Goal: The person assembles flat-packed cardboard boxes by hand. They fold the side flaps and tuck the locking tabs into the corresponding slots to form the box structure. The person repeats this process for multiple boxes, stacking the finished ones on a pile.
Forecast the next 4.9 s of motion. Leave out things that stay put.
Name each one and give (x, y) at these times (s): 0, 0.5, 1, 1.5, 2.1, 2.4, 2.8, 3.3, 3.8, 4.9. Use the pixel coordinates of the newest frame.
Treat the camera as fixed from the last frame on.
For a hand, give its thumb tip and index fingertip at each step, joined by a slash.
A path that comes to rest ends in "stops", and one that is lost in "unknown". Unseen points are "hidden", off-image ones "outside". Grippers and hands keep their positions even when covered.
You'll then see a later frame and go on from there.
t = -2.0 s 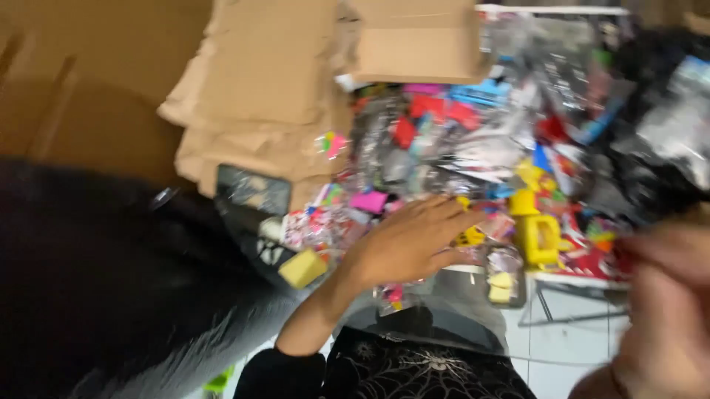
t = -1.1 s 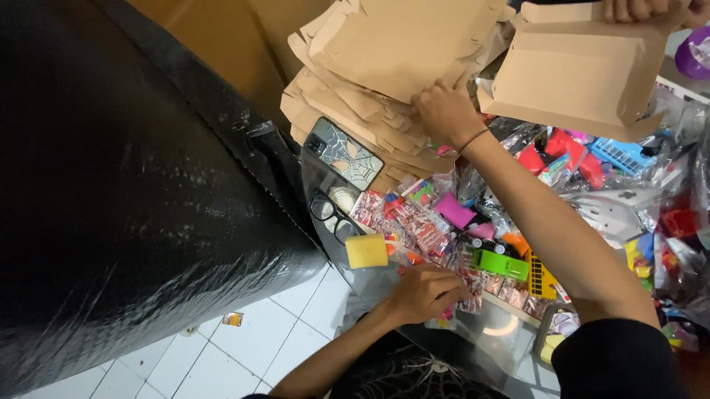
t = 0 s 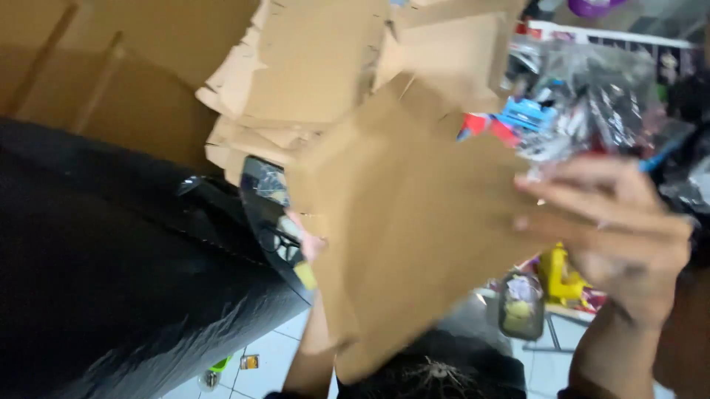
brown cardboard box blank: (416, 216) (409, 185) (452, 194) (456, 209) (456, 224) (456, 209) (469, 206) (467, 209) (468, 211) (476, 232)
left hand: (336, 233)/(343, 237) (341, 204)/(359, 183) (387, 190)/(406, 173) (415, 176)/(395, 149) (427, 178)/(426, 137) (437, 125)/(428, 140) (457, 110)/(455, 97) (456, 108)/(444, 116) (465, 106)/(447, 121) (452, 130)/(471, 130)
right hand: (560, 228)/(534, 195) (643, 300)/(609, 265) (587, 199)/(591, 158) (609, 183)/(612, 153) (600, 195)/(614, 156) (641, 143)/(614, 132) (600, 127)/(619, 98) (609, 122)/(624, 87) (606, 124)/(615, 134) (621, 166)/(611, 149)

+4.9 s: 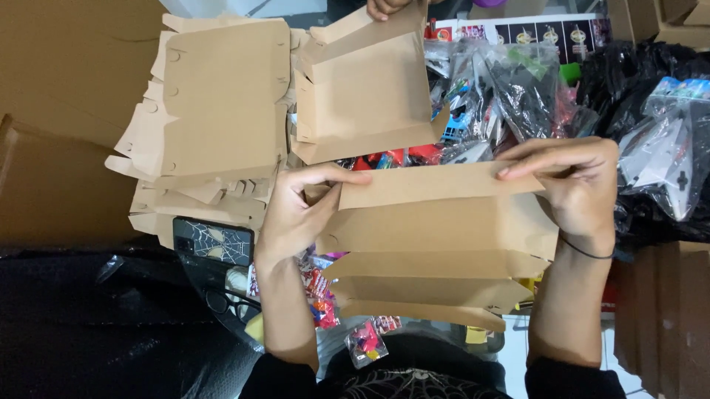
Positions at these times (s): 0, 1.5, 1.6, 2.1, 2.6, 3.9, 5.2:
left hand: (346, 181)/(366, 178) (356, 182)/(357, 172) (360, 183)/(358, 173) (351, 180)/(361, 174) (355, 197)/(375, 181) (339, 175)/(361, 167) (349, 173)/(369, 175)
right hand: (524, 182)/(507, 172) (531, 188)/(500, 168) (529, 209)/(501, 166) (508, 181)/(501, 171) (505, 171)/(509, 165) (534, 154)/(494, 149) (503, 165)/(506, 159)

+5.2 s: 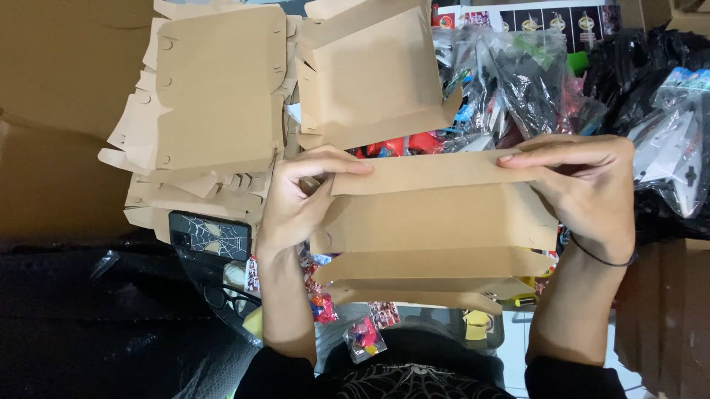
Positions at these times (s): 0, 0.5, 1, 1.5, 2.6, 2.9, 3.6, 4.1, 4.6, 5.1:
brown cardboard box blank: (433, 229) (438, 229) (436, 229) (428, 214) (406, 212) (419, 219) (436, 231) (432, 233) (426, 232) (420, 243)
left hand: (346, 170)/(366, 171) (348, 185)/(370, 174) (359, 183)/(369, 166) (356, 163)/(360, 137) (302, 137)/(256, 122) (484, 206)/(456, 175) (450, 171)/(447, 167) (455, 176)/(457, 168) (449, 176)/(451, 170) (448, 188)/(450, 167)
right hand: (507, 160)/(511, 155) (531, 166)/(509, 162) (492, 174)/(500, 147) (503, 150)/(543, 83) (523, 127)/(524, 141) (514, 148)/(511, 154) (486, 159)/(490, 147) (477, 163)/(484, 158) (471, 166)/(477, 164) (462, 182)/(463, 173)

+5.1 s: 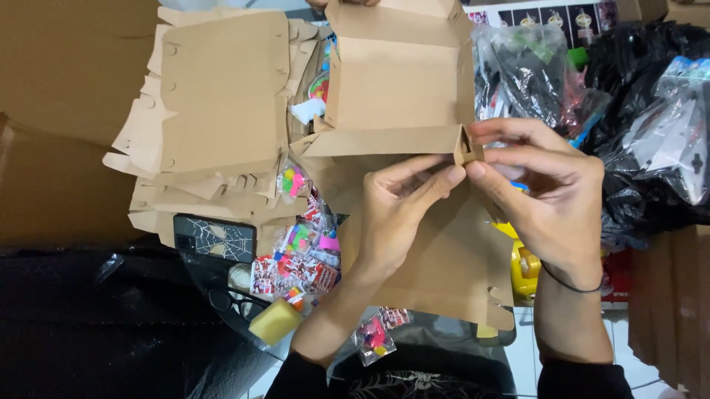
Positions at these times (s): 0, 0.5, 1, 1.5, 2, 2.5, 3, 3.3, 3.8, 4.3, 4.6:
left hand: (457, 173)/(458, 153) (462, 174)/(461, 156) (470, 176)/(471, 156) (462, 168)/(465, 158) (468, 182)/(473, 168) (463, 179)/(464, 169) (466, 172)/(458, 150) (462, 170)/(465, 161) (466, 171)/(471, 170) (468, 170)/(469, 169) (472, 174)/(475, 173)
right hand: (472, 166)/(472, 156) (478, 167)/(476, 161) (480, 172)/(477, 163) (475, 177)/(475, 162) (470, 189)/(484, 173) (469, 179)/(473, 170) (476, 151)/(470, 136) (475, 150)/(476, 139) (478, 143)/(480, 150) (479, 143)/(482, 138) (488, 147)/(481, 154)

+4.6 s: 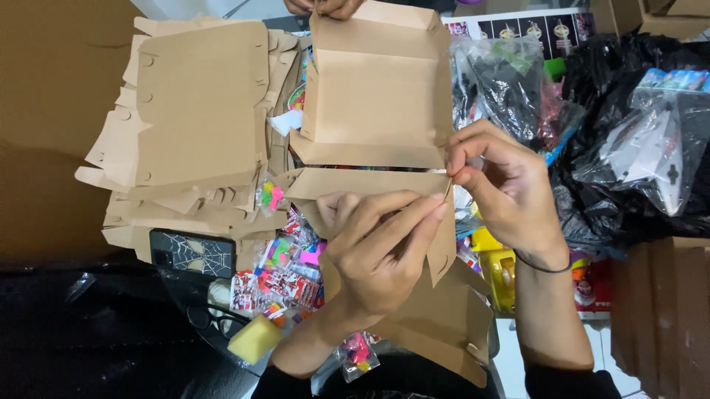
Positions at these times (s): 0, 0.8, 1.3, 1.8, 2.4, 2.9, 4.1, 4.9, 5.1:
brown cardboard box blank: (402, 266) (400, 262) (398, 262) (406, 257) (399, 260) (397, 260) (421, 223) (430, 236) (431, 235)
left hand: (438, 199)/(439, 198) (437, 193)/(431, 192) (430, 197)/(433, 199) (454, 200)/(423, 189) (432, 195)/(432, 209) (433, 196)/(419, 238) (353, 159)/(348, 120) (385, 172)/(390, 144) (391, 175)/(390, 162)
right hand: (454, 170)/(450, 175) (447, 169)/(445, 174) (443, 181)/(441, 179) (461, 162)/(458, 163) (444, 172)/(441, 170) (444, 179)/(441, 176) (563, 112)/(573, 117) (429, 174)/(432, 170) (423, 180)/(435, 174)

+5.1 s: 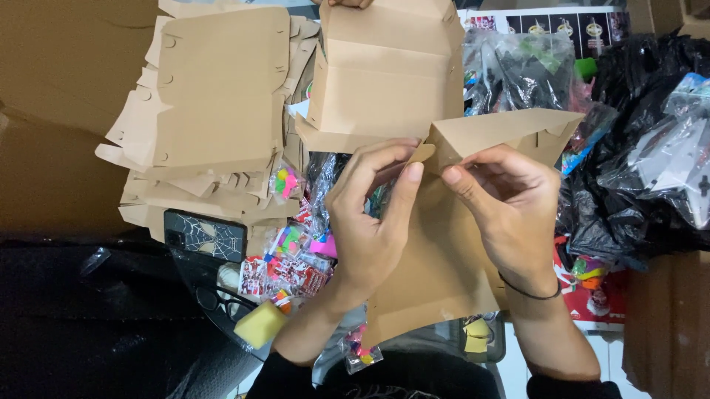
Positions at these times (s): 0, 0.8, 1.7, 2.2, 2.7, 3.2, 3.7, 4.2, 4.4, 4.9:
brown cardboard box blank: (449, 231) (451, 234) (453, 232) (450, 231) (450, 233) (436, 203) (447, 212) (443, 214) (434, 206) (427, 201)
left hand: (413, 165)/(413, 153) (425, 171)/(424, 157) (435, 177)/(434, 165) (455, 193)/(441, 136) (449, 190)/(443, 140) (345, 136)/(345, 113) (354, 153)/(374, 115) (348, 142)/(354, 135) (341, 120)/(356, 88) (336, 138)/(325, 90)
right hand: (444, 174)/(457, 169) (448, 174)/(456, 166) (449, 173)/(460, 165) (447, 173)/(455, 180) (443, 175)/(451, 175) (650, 103)/(648, 65) (564, 136)/(565, 122) (544, 128)/(541, 114) (599, 129)/(533, 95) (528, 129)/(526, 84)

